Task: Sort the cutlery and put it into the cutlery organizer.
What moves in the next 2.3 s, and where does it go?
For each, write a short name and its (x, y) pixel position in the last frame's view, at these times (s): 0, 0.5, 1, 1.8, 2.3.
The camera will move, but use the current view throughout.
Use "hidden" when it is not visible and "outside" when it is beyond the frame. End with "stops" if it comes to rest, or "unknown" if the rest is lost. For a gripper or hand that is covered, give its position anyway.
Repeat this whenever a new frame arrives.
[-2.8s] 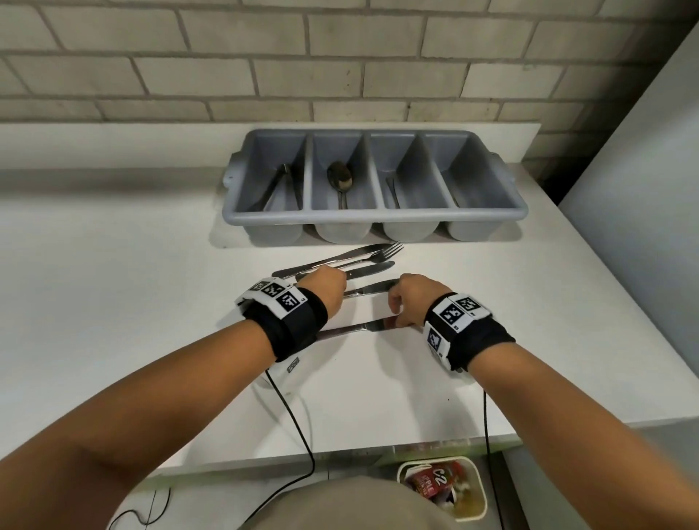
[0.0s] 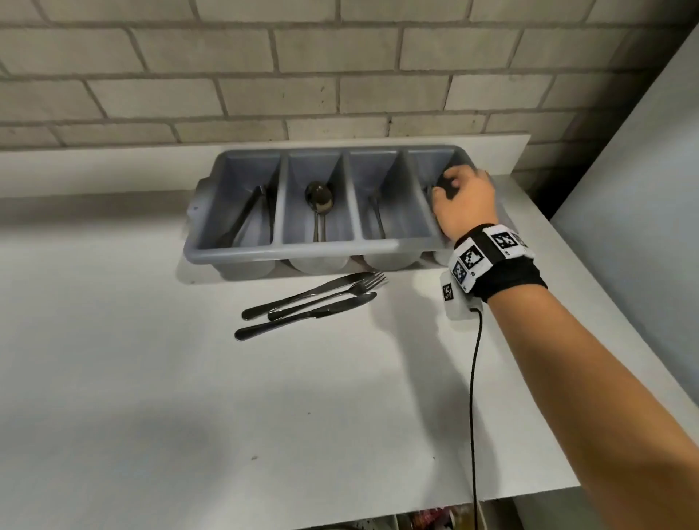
steel table knife: (306, 295) (306, 295) (306, 295) (330, 278) (341, 258)
steel table knife: (308, 315) (308, 315) (309, 328) (325, 314) (333, 283)

